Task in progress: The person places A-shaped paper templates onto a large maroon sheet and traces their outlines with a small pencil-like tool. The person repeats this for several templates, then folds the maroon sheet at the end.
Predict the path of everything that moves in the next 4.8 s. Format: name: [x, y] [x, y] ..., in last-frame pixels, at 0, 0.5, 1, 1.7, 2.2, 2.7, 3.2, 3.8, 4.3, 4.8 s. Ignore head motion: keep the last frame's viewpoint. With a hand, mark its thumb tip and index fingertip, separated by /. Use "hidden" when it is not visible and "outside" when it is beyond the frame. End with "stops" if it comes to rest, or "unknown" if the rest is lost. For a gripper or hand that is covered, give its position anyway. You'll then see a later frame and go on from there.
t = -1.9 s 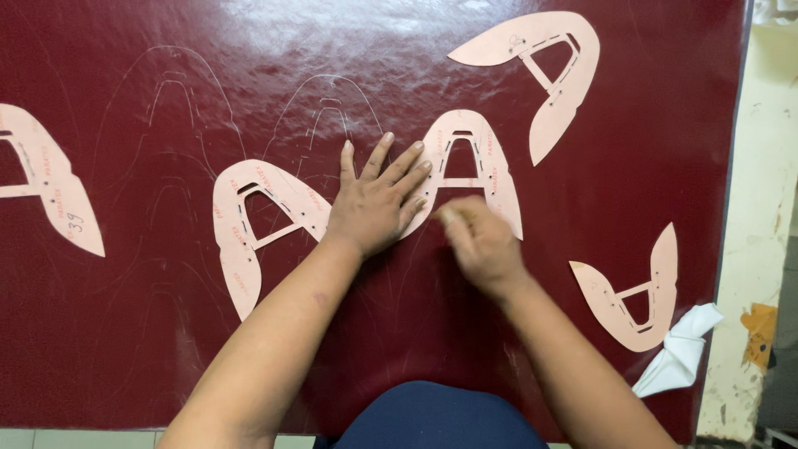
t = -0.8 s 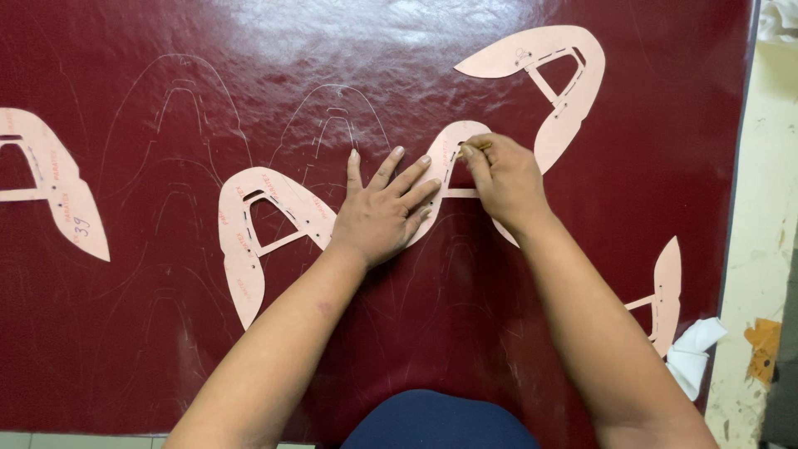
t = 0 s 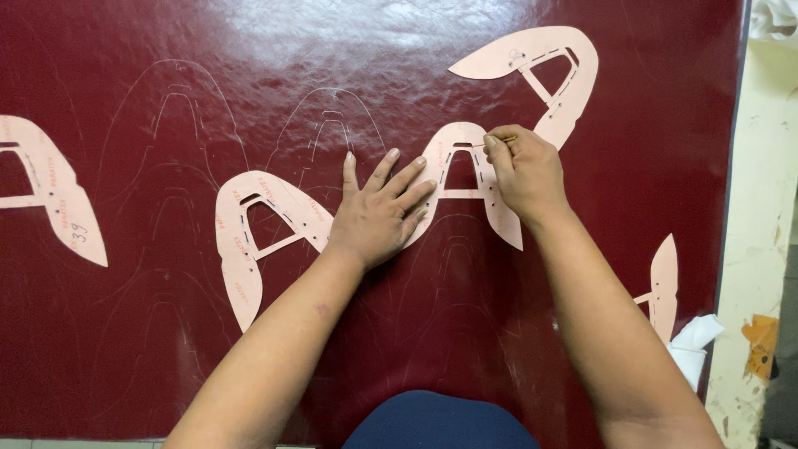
pink A-shaped paper template: [461, 193] [461, 193] [461, 193] [461, 193] [461, 193] [461, 193] [461, 193] [452, 314] [458, 334] [458, 334]
left hand: [424, 213]/[432, 181] [426, 211]/[432, 179] [425, 211]/[432, 179] [426, 211]/[432, 179] [422, 211]/[421, 176] [422, 212]/[420, 177] [422, 212]/[419, 177] [422, 205]/[405, 162] stops
right hand: [489, 139]/[487, 141] [493, 157]/[493, 158] [498, 179]/[498, 180] [525, 192]/[518, 196] [506, 194]/[500, 193] [442, 192]/[442, 186] [452, 207]/[449, 206] [476, 320]/[497, 287] [544, 258]/[531, 253] [495, 129]/[484, 121]

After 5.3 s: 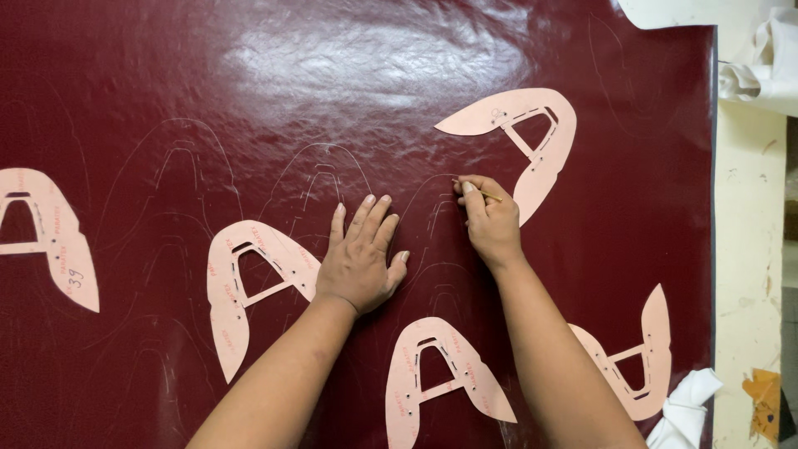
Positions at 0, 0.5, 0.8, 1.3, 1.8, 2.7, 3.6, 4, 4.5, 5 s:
left hand: [406, 256]/[393, 213] [406, 257]/[392, 214] [406, 255]/[392, 213] [402, 274]/[389, 216] outside/[308, 406] outside/[298, 443] outside outside outside outside/[287, 440]
right hand: [464, 181]/[455, 176] [504, 202]/[485, 208] [515, 353]/[515, 335] [478, 384]/[505, 353] [483, 393]/[507, 359] outside outside outside outside outside/[532, 431]

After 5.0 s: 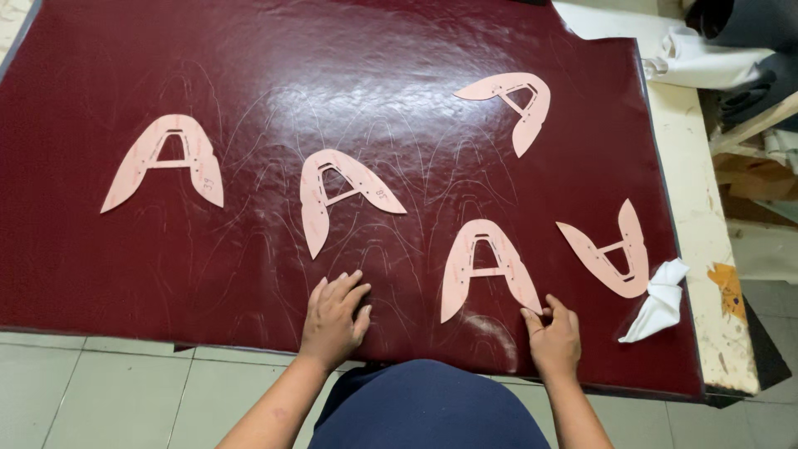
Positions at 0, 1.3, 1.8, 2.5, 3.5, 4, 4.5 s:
pink A-shaped paper template: [486, 272] [481, 262] [501, 118] [470, 127] [467, 107] stops
left hand: [368, 308]/[366, 285] [417, 286]/[425, 258] [421, 265]/[424, 238] [430, 172]/[426, 144] [432, 152]/[428, 129] stops
right hand: [524, 309]/[549, 295] [509, 289]/[517, 292] [484, 160]/[497, 143] [506, 163]/[514, 150] [505, 160]/[513, 146] [511, 159]/[528, 144] [514, 155]/[533, 142]

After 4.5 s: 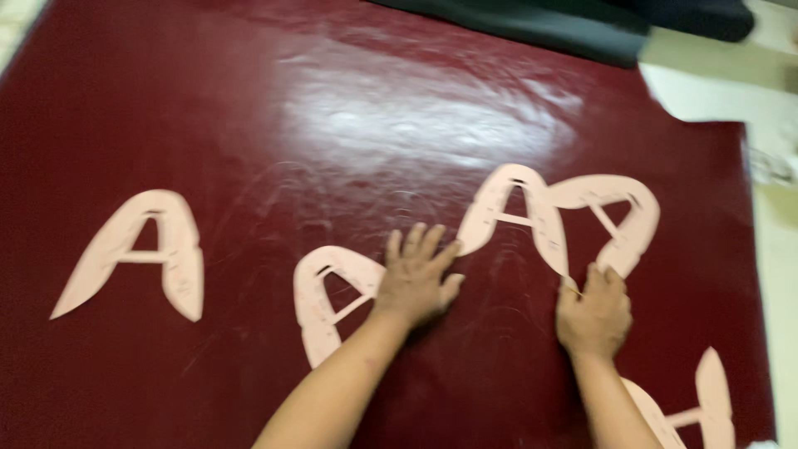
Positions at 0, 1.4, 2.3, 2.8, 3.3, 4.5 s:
right hand: [567, 283]/[594, 267] [564, 282]/[597, 267] [557, 288]/[564, 271] [565, 286]/[582, 268] stops

